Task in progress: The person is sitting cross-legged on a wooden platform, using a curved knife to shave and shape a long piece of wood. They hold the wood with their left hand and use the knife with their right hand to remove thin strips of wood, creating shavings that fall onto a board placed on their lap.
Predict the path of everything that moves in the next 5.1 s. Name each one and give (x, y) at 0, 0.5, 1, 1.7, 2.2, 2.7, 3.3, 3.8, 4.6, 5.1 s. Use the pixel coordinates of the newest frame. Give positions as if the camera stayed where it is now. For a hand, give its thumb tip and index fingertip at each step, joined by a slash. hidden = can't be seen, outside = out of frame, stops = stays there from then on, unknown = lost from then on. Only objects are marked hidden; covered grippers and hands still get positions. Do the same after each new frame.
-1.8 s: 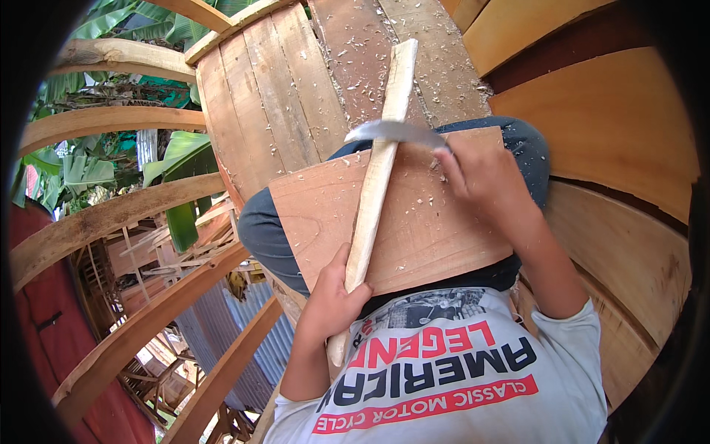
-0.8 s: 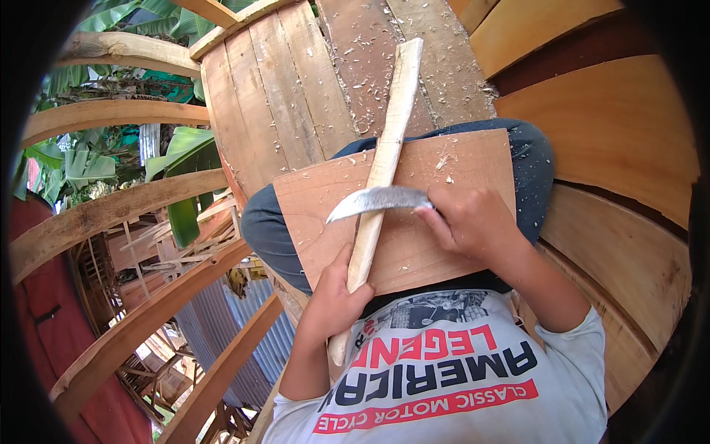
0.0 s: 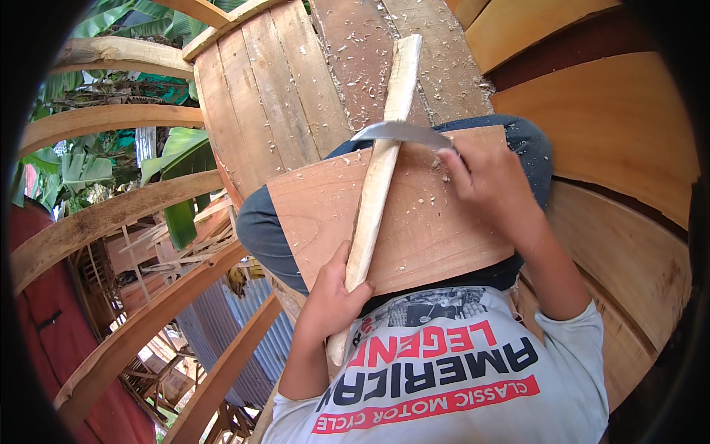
long pale piece of wood: (375, 186) (375, 187) (377, 187) (380, 180) (369, 177) (385, 163) (394, 159) (409, 165) (418, 174) (417, 172)
curved knife: (429, 138) (425, 152) (417, 162) (441, 134) (409, 200) (423, 211) (443, 199) (451, 205) (457, 209) (463, 201)
left hand: (369, 283)/(361, 250) (368, 283)/(362, 251) (369, 279)/(362, 247) (370, 282)/(363, 242) (361, 287)/(368, 250) (361, 301)/(366, 263) (375, 306)/(375, 271) (383, 307)/(385, 273) (385, 322)/(387, 290) (384, 324)/(383, 289)
right hand: (435, 171)/(450, 174) (439, 166)/(456, 169) (432, 178)/(454, 180) (457, 148)/(472, 161) (418, 216)/(434, 214) (420, 231)/(449, 224) (443, 215)/(478, 215) (445, 223)/(483, 220) (454, 224)/(493, 223) (463, 221)/(496, 223)

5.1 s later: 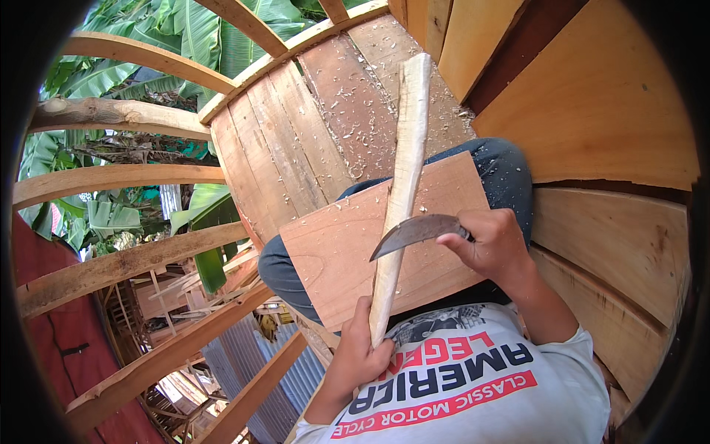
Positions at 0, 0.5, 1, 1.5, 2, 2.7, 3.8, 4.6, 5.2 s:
long pale piece of wood: (401, 206) (411, 213) (410, 217) (409, 210) (406, 212) (404, 216) (406, 216) (413, 221) (401, 219)
curved knife: (437, 224) (436, 246) (459, 180) (448, 206) (441, 227) (437, 235) (438, 233) (497, 124) (453, 180)
left hand: (386, 341)/(383, 310) (389, 341)/(382, 306) (388, 343)/(382, 312) (385, 342)/(382, 308) (386, 338)/(379, 304) (384, 337)/(376, 310) (378, 331)/(370, 307) (378, 339)/(368, 312) (377, 331)/(366, 304)
right hand: (437, 241)/(473, 238) (437, 255)/(476, 249) (464, 192)/(499, 201) (443, 220)/(481, 218) (439, 242)/(475, 238) (440, 243)/(477, 240) (440, 236)/(477, 235) (482, 159)/(506, 175) (446, 194)/(476, 204)

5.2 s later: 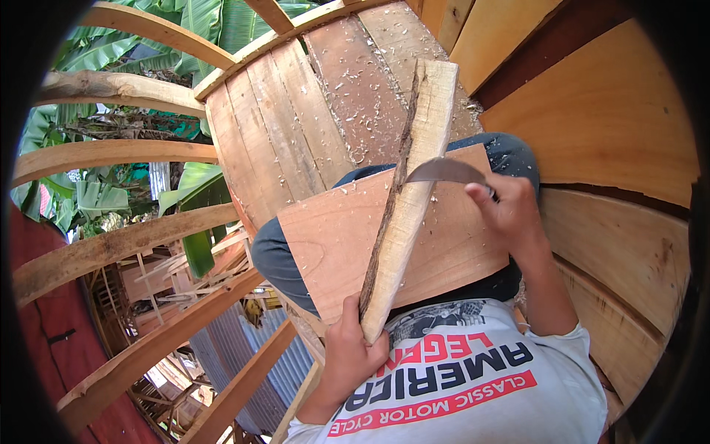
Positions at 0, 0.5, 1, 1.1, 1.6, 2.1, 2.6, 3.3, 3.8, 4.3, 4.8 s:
long pale piece of wood: (406, 210) (405, 208) (415, 202) (409, 206) (437, 206) (407, 180) (433, 167) (411, 196) (444, 189) (427, 211) (243, 195)
curved knife: (466, 173) (437, 231) (453, 208) (467, 158) (503, 113) (443, 213) (458, 212) (507, 175) (473, 204) (511, 123) (479, 196)
left hand: (376, 326)/(367, 297) (375, 328)/(364, 297) (377, 327)/(369, 299) (378, 325)/(369, 297) (385, 330)/(380, 299) (406, 325)/(406, 295) (417, 291)/(417, 267) (403, 318)/(407, 293) (414, 316)/(419, 289) (401, 328)/(402, 303) (351, 215)/(345, 182)
right hand: (460, 188)/(486, 200) (438, 229)/(470, 220) (448, 218)/(472, 209) (462, 176)/(480, 185) (479, 159)/(491, 178) (431, 240)/(460, 222) (458, 201)/(479, 213) (498, 176)/(511, 183) (476, 182)/(493, 199) (505, 132)/(514, 143) (461, 224)/(459, 225)

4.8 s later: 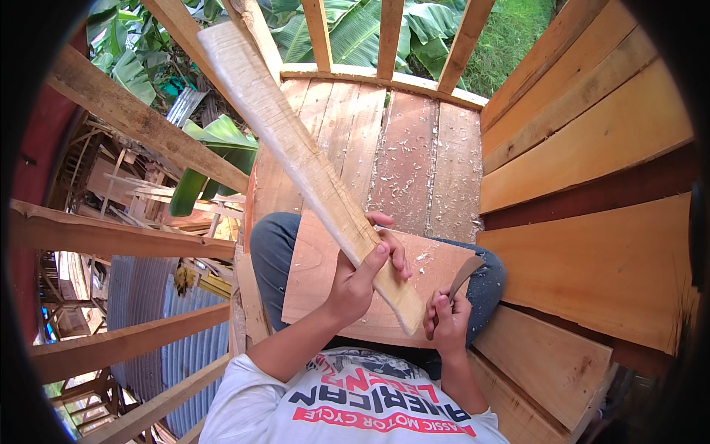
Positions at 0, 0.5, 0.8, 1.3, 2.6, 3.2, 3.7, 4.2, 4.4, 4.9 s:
long pale piece of wood: (316, 180) (336, 273) (371, 283) (391, 254) (378, 228) (414, 247) (407, 255) (405, 265) (416, 259) (427, 280)
curved knife: (457, 283) (481, 259) (499, 262) (512, 243) (517, 244) (446, 275) (421, 290) (514, 260) (415, 299) (524, 244)
left hand: (384, 244)/(389, 221) (416, 272)/(417, 252) (395, 378)/(416, 348) (326, 295)/(309, 277) (345, 307)/(324, 288) (381, 325)/(363, 300) (374, 330)/(366, 305) (368, 340)/(361, 324) (375, 336)/(376, 320) (371, 351)/(367, 340)
right hand: (435, 295)/(431, 297) (463, 271)/(447, 270) (481, 266)/(472, 266) (518, 241)/(489, 251) (507, 248)/(505, 271) (448, 270)/(469, 284) (407, 299)/(437, 305) (507, 261)/(504, 281) (406, 307)/(437, 310) (520, 245)/(509, 274)

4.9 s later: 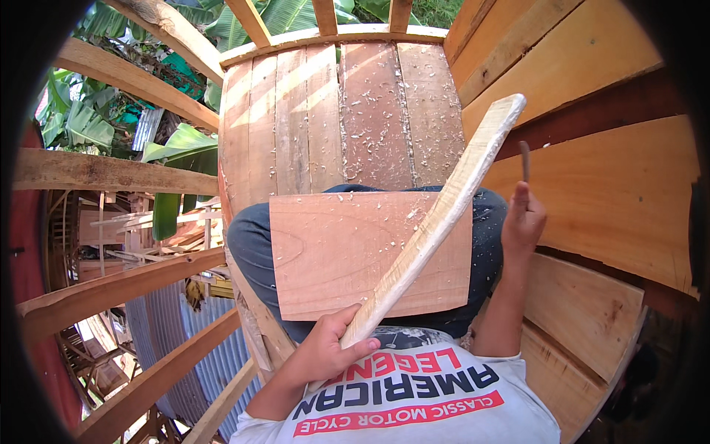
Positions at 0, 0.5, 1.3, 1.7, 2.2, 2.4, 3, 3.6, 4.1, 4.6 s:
long pale piece of wood: (424, 240) (401, 224) (395, 232) (389, 249) (383, 214) (361, 213) (364, 223) stops
curved knife: (525, 178) (424, 252) (417, 257) (499, 207) (410, 258) (401, 257) (394, 240) (395, 239) (389, 242) (385, 241)
left hand: (378, 333)/(373, 320) (382, 319)/(381, 290) (375, 329)/(368, 327) (369, 336)/(369, 316) (365, 303)/(342, 283) (354, 294)/(331, 276) (348, 292)/(334, 279) (350, 290)/(338, 277) (348, 292)/(337, 277) (344, 294)/(335, 278)
right hand: (520, 180)/(514, 213) (407, 267)/(447, 261) (406, 264)/(445, 260) (489, 212)/(493, 231) (402, 273)/(425, 269) (407, 271)/(418, 259) (409, 254)/(417, 243) (402, 239)/(428, 244) (398, 235)/(430, 240) (394, 237)/(422, 241)

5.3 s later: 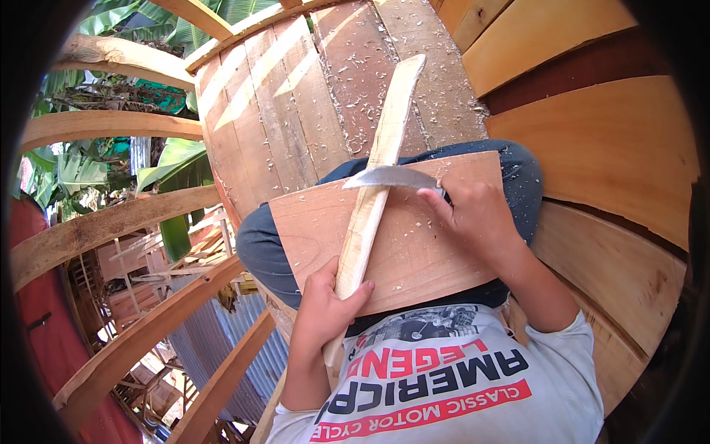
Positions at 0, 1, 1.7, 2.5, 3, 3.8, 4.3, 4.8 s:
curved knife: (417, 180) (426, 162) (424, 160) (416, 182) (413, 197) (410, 159) (421, 108) (441, 72)
left hand: (371, 289)/(359, 272) (371, 286)/(359, 266) (370, 283)/(357, 256) (375, 277)/(363, 258) (372, 280)/(359, 260) (368, 278)/(356, 261) (369, 279)/(357, 263) (370, 277)/(358, 256)
right hand: (416, 211)/(448, 210) (422, 196)/(446, 200) (427, 183)/(453, 188) (436, 177)/(458, 185) (429, 179)/(451, 179) (423, 159)/(447, 161) (423, 123)/(445, 131) (436, 90)/(459, 105)

